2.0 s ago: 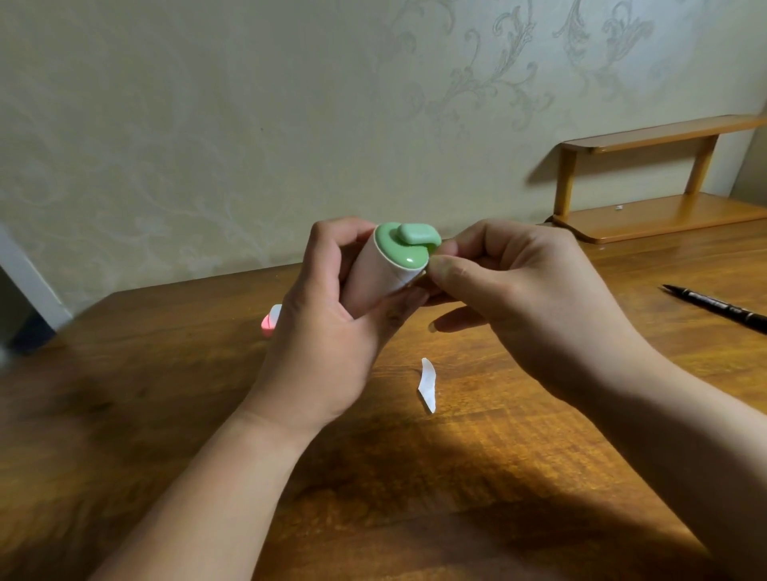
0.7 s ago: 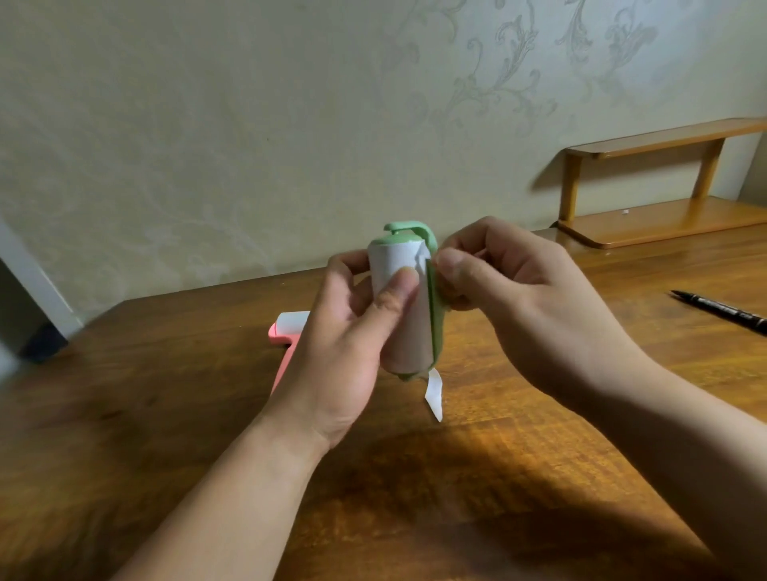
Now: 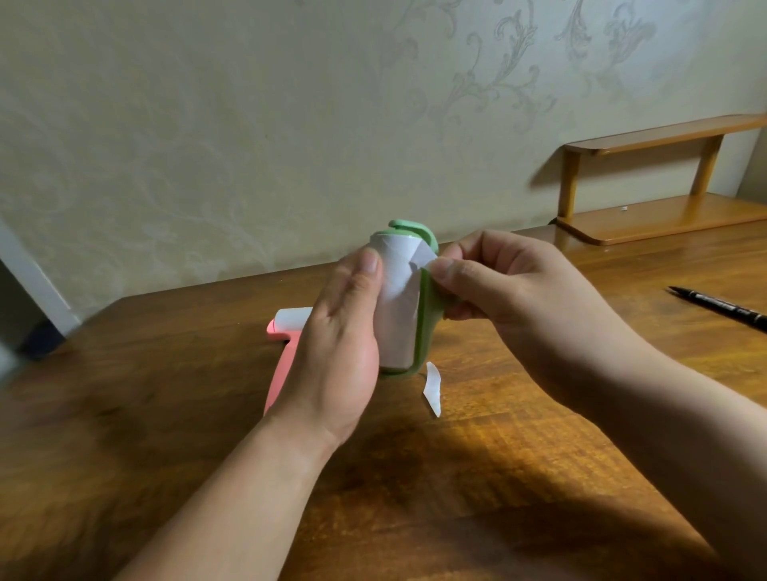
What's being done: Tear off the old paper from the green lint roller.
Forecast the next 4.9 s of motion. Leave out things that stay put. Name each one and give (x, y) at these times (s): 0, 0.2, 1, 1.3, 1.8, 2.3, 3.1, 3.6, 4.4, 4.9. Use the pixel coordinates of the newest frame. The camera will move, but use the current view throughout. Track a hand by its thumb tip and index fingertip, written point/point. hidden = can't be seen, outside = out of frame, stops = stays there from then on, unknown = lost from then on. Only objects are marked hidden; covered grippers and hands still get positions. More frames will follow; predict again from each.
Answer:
green lint roller: (403, 300) (403, 301) (380, 293) (380, 291) (381, 284) (405, 320) (376, 310) (342, 285) (358, 269) (349, 255)
wide white paper strip: (423, 255) (420, 254) (406, 259) (403, 263) (412, 268) (425, 281) (400, 284) (390, 285) (406, 285) (392, 292)
left hand: (367, 252)/(389, 245) (394, 253)/(397, 253) (367, 249)/(381, 257) (348, 247)/(372, 256) (361, 251)/(385, 254) (400, 258)/(410, 265) (357, 243)/(362, 257) (295, 252)/(333, 261) (330, 234)/(380, 248) (317, 237)/(368, 251)
right hand: (441, 269)/(436, 287) (439, 270)/(434, 287) (433, 279)/(435, 298) (439, 285)/(434, 302) (457, 240)/(436, 272) (425, 281)/(439, 305) (420, 282)/(435, 309) (427, 290)/(448, 308) (443, 248)/(453, 309) (418, 285)/(466, 320)

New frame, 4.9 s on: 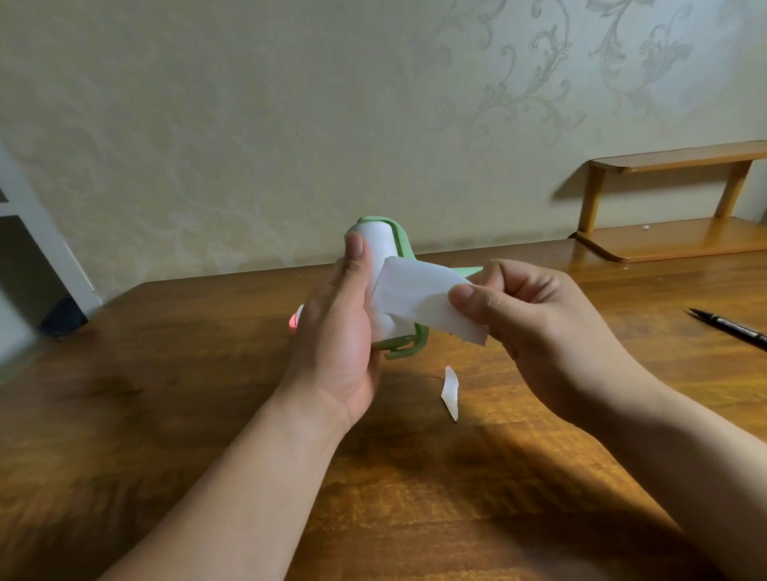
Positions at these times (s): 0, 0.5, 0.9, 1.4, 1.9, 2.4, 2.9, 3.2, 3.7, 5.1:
green lint roller: (380, 258) (364, 277) (377, 283) (397, 274) (410, 280) (396, 283) (376, 278) (377, 284) (401, 285) (384, 285)
wide white paper strip: (425, 296) (437, 290) (451, 314) (435, 323) (452, 339) (432, 336) (452, 323) (467, 322) (430, 364) (483, 351)
left hand: (353, 238)/(398, 254) (328, 242)/(361, 238) (372, 246)/(382, 250) (384, 242)/(405, 250) (384, 261)/(415, 270) (402, 259)/(387, 256) (360, 251)/(374, 253) (357, 232)/(374, 252) (391, 250)/(423, 273) (370, 246)/(392, 253)
right hand: (451, 291)/(496, 328) (467, 285)/(519, 310) (496, 236)/(466, 278) (477, 262)/(469, 268) (452, 309)/(465, 330) (447, 312)/(457, 332) (454, 305)/(473, 325) (454, 298)/(486, 313) (462, 277)/(456, 286) (446, 305)/(457, 319)

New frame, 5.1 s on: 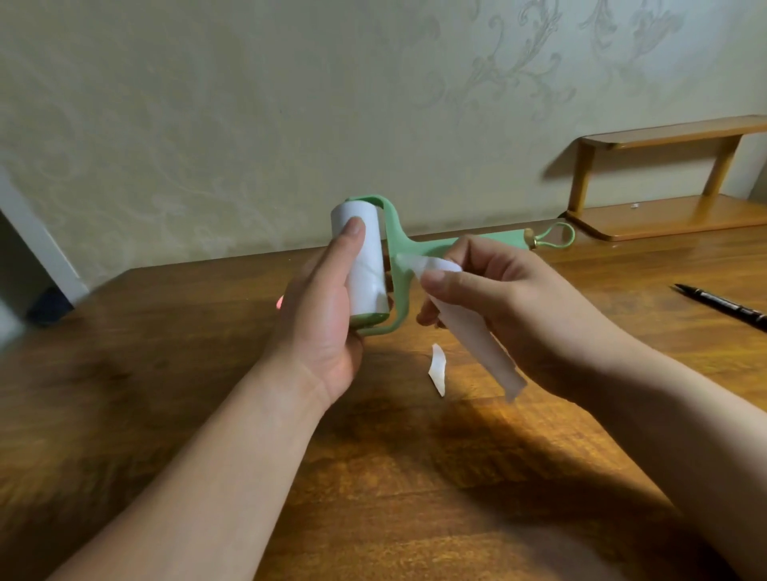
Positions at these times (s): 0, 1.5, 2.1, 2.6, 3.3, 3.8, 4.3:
green lint roller: (370, 264) (401, 237) (417, 227) (425, 219) (419, 238) (416, 242) (415, 249)
wide white paper strip: (467, 326) (467, 344) stops
left hand: (355, 224)/(378, 232) (381, 235)/(407, 235) (453, 258)/(396, 202) (427, 250)/(405, 196) (445, 251)/(421, 214) (460, 265)/(403, 215) (456, 270)/(400, 217)
right hand: (430, 281)/(442, 295) (437, 269)/(433, 267) (449, 244)/(431, 258) (461, 236)/(442, 244) (452, 242)/(449, 234) (456, 235)/(423, 235) (447, 241)/(417, 236)

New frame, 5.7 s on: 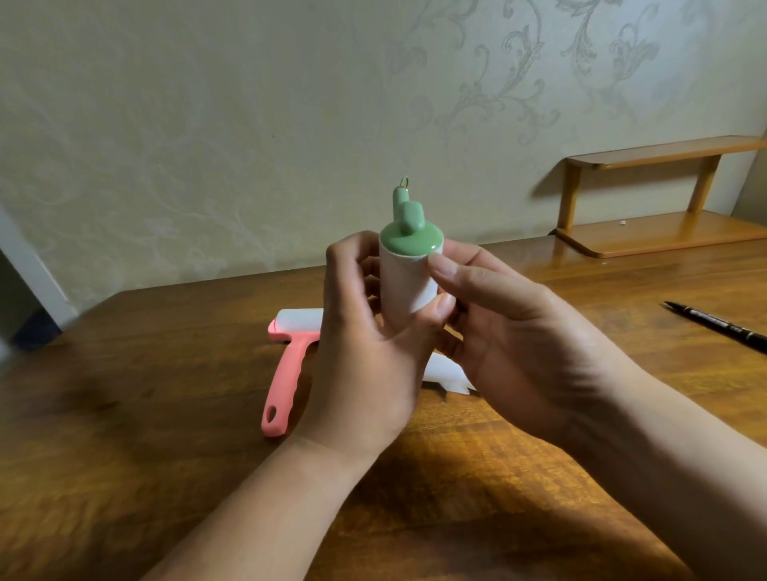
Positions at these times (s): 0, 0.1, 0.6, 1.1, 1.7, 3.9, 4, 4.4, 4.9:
green lint roller: (407, 273) (408, 276) (403, 270) (405, 272) (403, 271) hidden (394, 263) (396, 260) (406, 259)
left hand: (446, 297)/(394, 240) (446, 296)/(396, 242) (446, 276)/(391, 253) (431, 298)/(384, 251) (430, 307)/(383, 251) unknown
right hand: (439, 274)/(409, 257) (440, 279)/(410, 258) (440, 272)/(452, 250) (452, 265)/(456, 259) (442, 258)/(449, 264) (448, 263)/(445, 278) (452, 266)/(451, 279) (442, 269)/(442, 275) (450, 274)/(447, 287)

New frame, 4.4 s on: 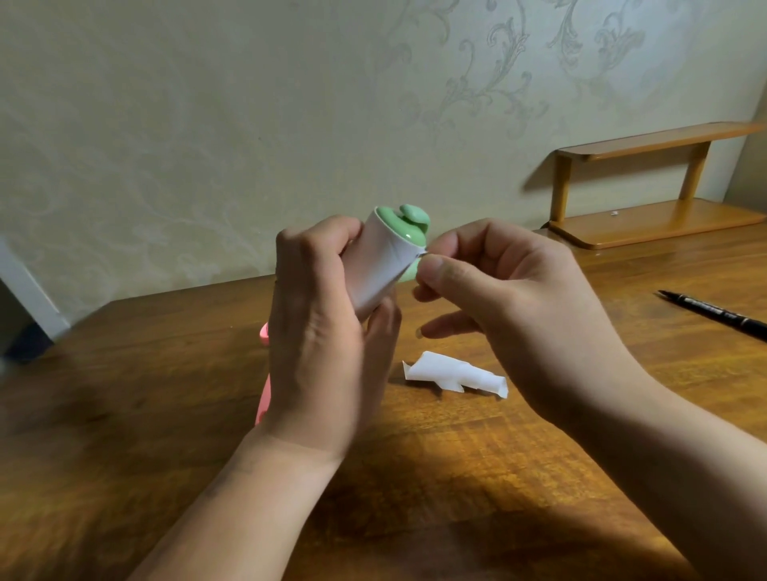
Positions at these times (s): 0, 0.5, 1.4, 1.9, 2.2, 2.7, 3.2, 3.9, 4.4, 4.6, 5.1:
green lint roller: (383, 259) (395, 258) (375, 294) (368, 298) (353, 293) (354, 309) (331, 299) (321, 295) (309, 298) stops
narrow white paper strip: (423, 254) (431, 262) (424, 267) (407, 267) (408, 268) (406, 280) (416, 279) (415, 284) (422, 287) (428, 285) (501, 248)
left hand: (384, 295)/(355, 232) (385, 306)/(370, 235) (350, 257)/(394, 268) (348, 261)/(386, 270) (339, 252)/(361, 263) (334, 249)/(358, 266) (298, 269)/(316, 285) (284, 250)/(313, 271) (273, 258)/(308, 276) (304, 258)/(314, 272) (289, 274)/(304, 280)
right hand: (430, 266)/(430, 272) (438, 270)/(435, 284) (456, 274)/(464, 276) (454, 280)/(460, 284) (465, 276)/(468, 280) (470, 280)/(462, 288) (492, 272)/(469, 260) (501, 266)/(486, 255) (515, 261)/(487, 250) (525, 256)/(504, 245) (544, 256)/(514, 249)

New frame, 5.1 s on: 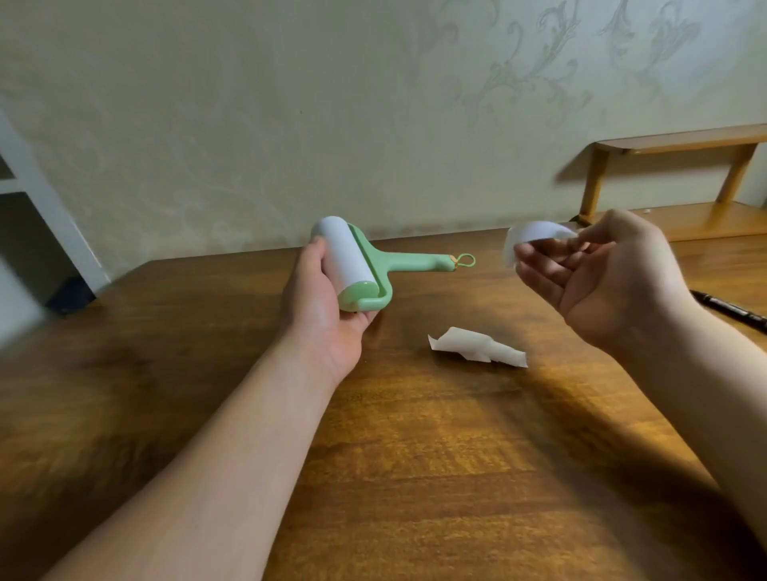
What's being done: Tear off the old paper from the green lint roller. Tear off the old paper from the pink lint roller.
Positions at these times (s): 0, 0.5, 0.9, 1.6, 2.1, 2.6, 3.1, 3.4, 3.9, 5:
green lint roller: (351, 262) (353, 254) (380, 253) (463, 255) (455, 283) (437, 284) stops
pink lint roller: (312, 293) (312, 293) (312, 293) (312, 293) (312, 293) (340, 300) (375, 235) (385, 220) (384, 220) (372, 231)
narrow white paper strip: (535, 232) (447, 363) stops
left hand: (328, 243)/(339, 251) (328, 229)/(332, 239) (351, 229)/(369, 235) (303, 216)/(332, 229) (305, 218)/(334, 229) (360, 299)/(315, 280) (349, 230)/(337, 234) (355, 203)/(304, 164) (371, 242)/(323, 187) (383, 247)/(343, 193)
right hand: (575, 243)/(546, 235) (477, 313)/(481, 320) (460, 287)/(463, 241) (510, 288)/(522, 292) (499, 283)/(513, 271) (487, 264)/(489, 258) (400, 241)/(393, 257) (414, 241)/(399, 226) (453, 210)/(420, 209) (434, 223)/(427, 215)

